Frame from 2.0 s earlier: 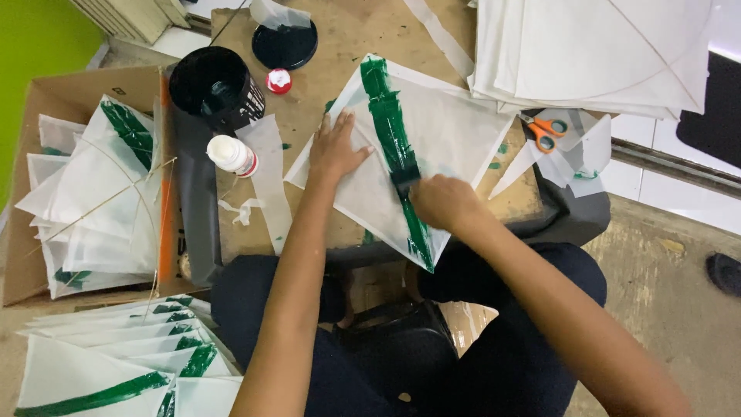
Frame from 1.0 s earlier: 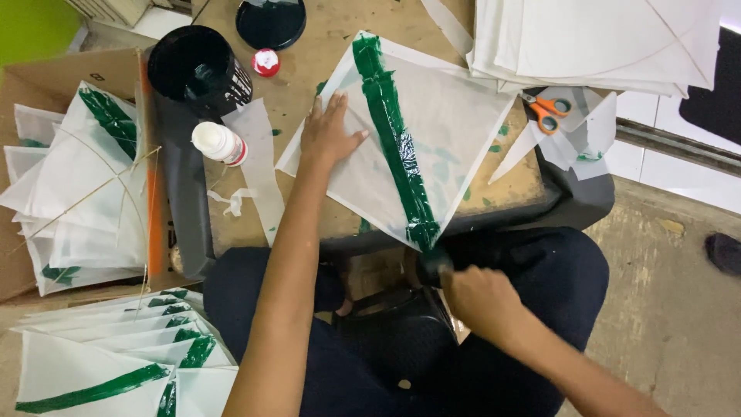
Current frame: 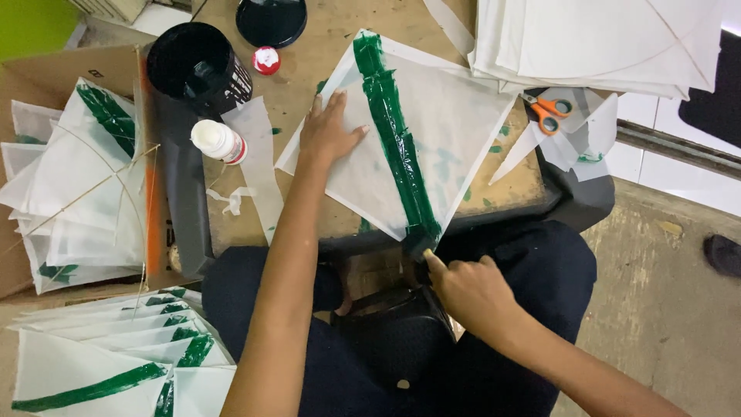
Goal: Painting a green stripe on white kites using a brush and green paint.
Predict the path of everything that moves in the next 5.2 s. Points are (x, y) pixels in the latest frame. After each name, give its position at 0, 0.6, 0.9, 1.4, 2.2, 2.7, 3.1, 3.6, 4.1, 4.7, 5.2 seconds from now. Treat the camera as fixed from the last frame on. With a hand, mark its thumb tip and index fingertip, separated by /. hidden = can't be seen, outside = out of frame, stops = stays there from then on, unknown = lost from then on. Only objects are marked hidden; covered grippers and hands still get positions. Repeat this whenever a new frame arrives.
paintbrush with yellow handle: (426, 253) (443, 288) (436, 156) (299, 27) (276, 18) stops
white diamond kite: (396, 137) (396, 137) (396, 137) (396, 137) (389, 138) (397, 152) (318, 100) outside outside outside outside
left hand: (369, 127)/(345, 92) (368, 124)/(345, 92) (345, 99)/(333, 79) (254, 34)/(260, 13) (300, 135)/(284, 114) (313, 157)/(300, 150) (200, 79)/(201, 62) outside outside outside outside
right hand: (436, 277)/(427, 251) (467, 297)/(466, 308) (458, 183)/(453, 169) (310, 26)/(313, 9) (405, 141)/(404, 122) (420, 159)/(415, 140) (421, 113)/(426, 77) (212, 176)/(229, 76) (129, 334)/(114, 272) (104, 410)/(86, 381) (115, 292)/(83, 272)

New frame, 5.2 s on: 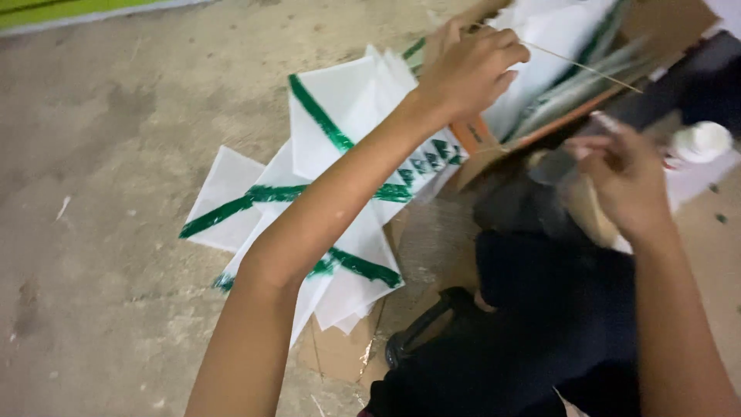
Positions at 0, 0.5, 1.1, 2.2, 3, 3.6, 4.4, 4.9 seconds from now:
left hand: (515, 69)/(524, 65) outside outside outside outside/(720, 192) (719, 257)/(706, 198) outside outside
right hand: (578, 151)/(589, 119) outside outside outside outside outside outside outside

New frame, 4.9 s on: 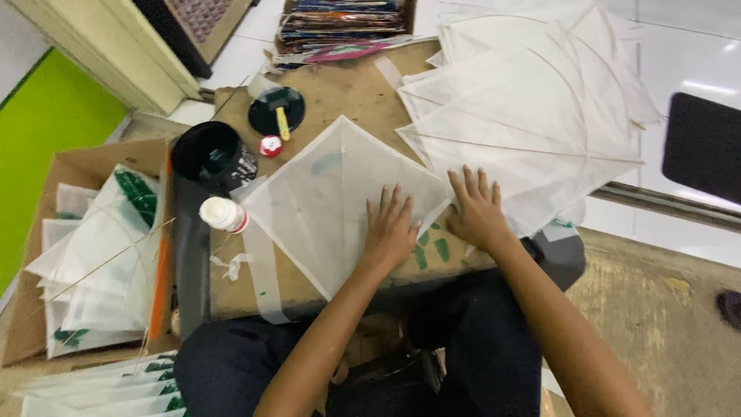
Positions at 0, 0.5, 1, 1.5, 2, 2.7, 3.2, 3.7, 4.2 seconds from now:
white diamond kite: (344, 203) (346, 206) (346, 203) (348, 215) (373, 213) stops
stack of white kites: (527, 122) (524, 95) (527, 81) (543, 82) stops
left hand: (420, 221)/(411, 198) (462, 206)/(457, 182) (425, 202)/(423, 182) (349, 233)/(342, 208) (348, 233)/(341, 209) (291, 181)/(287, 160) (261, 155)/(256, 136) (253, 153)/(249, 132) (248, 155)/(244, 135)
right hand: (452, 220)/(448, 171) (500, 198)/(499, 156) (478, 191)/(484, 142) (381, 240)/(378, 203) (369, 232)/(377, 196) (343, 170)/(349, 146) (266, 133)/(281, 109) (292, 141)/(291, 131) (282, 105)/(287, 104)

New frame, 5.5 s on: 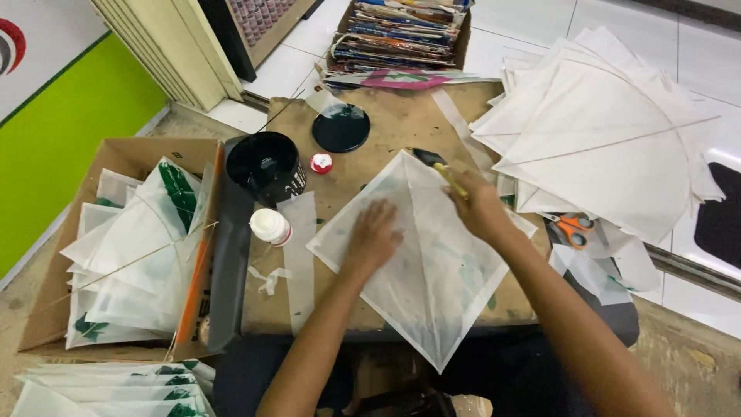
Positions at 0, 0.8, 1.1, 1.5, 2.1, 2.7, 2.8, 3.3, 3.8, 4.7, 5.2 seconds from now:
paintbrush with yellow handle: (441, 169) (409, 169) (408, 165) (410, 174) (412, 196) (418, 231) (418, 238) (422, 272) (426, 295) (425, 293) (436, 343)
left hand: (402, 234)/(396, 209) (398, 226)/(383, 195) (401, 229)/(382, 194) (400, 229)/(381, 194) (401, 230)/(382, 194) (386, 214)/(380, 189) (381, 214)/(379, 189) (384, 214)/(380, 190) (385, 214)/(378, 189) (405, 276)/(400, 251) (403, 272)/(401, 252)
right hand: (442, 187)/(444, 173) (411, 185)/(409, 172) (412, 170)/(418, 164) (413, 179)/(415, 176) (415, 214)/(416, 205) (419, 250)/(418, 240) (419, 260)/(419, 250) (419, 298)/(422, 286) (424, 324)/(425, 308) (425, 326)/(427, 306) (435, 383)/(436, 358)

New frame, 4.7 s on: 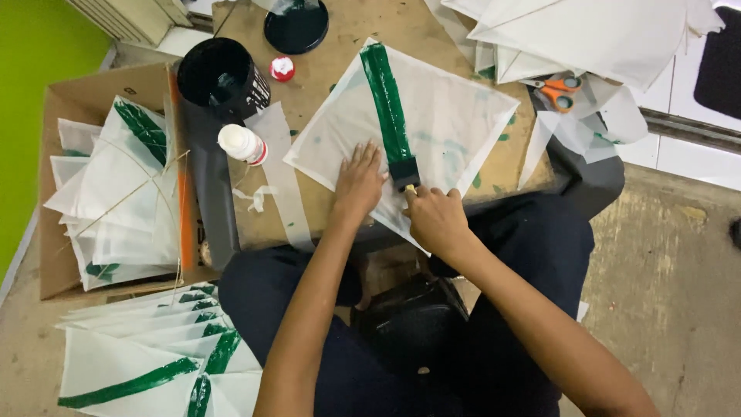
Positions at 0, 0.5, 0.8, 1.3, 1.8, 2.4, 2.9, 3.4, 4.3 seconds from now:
paintbrush with yellow handle: (409, 185) (423, 230) (439, 294) (436, 240) (432, 253) (430, 243) (442, 247) (441, 279) (337, 52)
left hand: (388, 172)/(380, 149) (385, 169)/(381, 151) (385, 169)/(381, 151) (381, 166)/(381, 150) (380, 168)/(380, 150) (380, 168)/(381, 150) (379, 169)/(381, 150) (379, 168)/(379, 151) (304, 74)/(307, 66)
right hand: (410, 214)/(411, 196) (424, 260)/(423, 239) (444, 317)/(436, 297) (444, 271)/(439, 251) (442, 288)/(438, 267) (446, 271)/(435, 253) (456, 276)/(447, 259) (457, 300)/(451, 295) (349, 82)/(343, 55)

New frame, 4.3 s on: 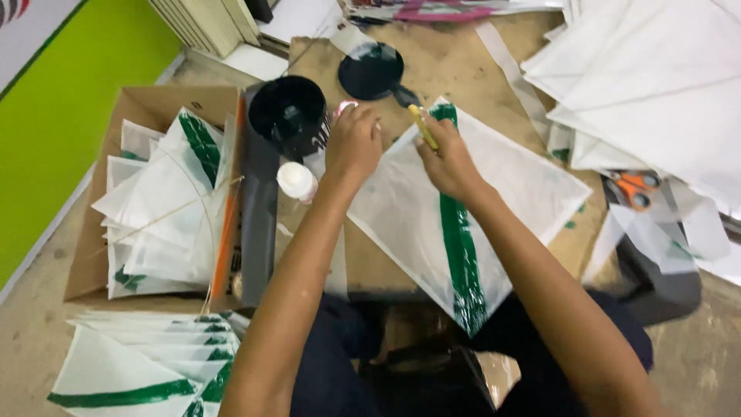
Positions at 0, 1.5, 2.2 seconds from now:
paintbrush with yellow handle: (416, 112) (388, 92) hidden
white diamond kite: (460, 211) (483, 229) (261, 257)
left hand: (376, 126)/(379, 118) (386, 213)/(376, 199) (119, 191)/(141, 188)
right hand: (420, 142)/(420, 115) (482, 217)/(478, 189) (402, 209)/(442, 151)

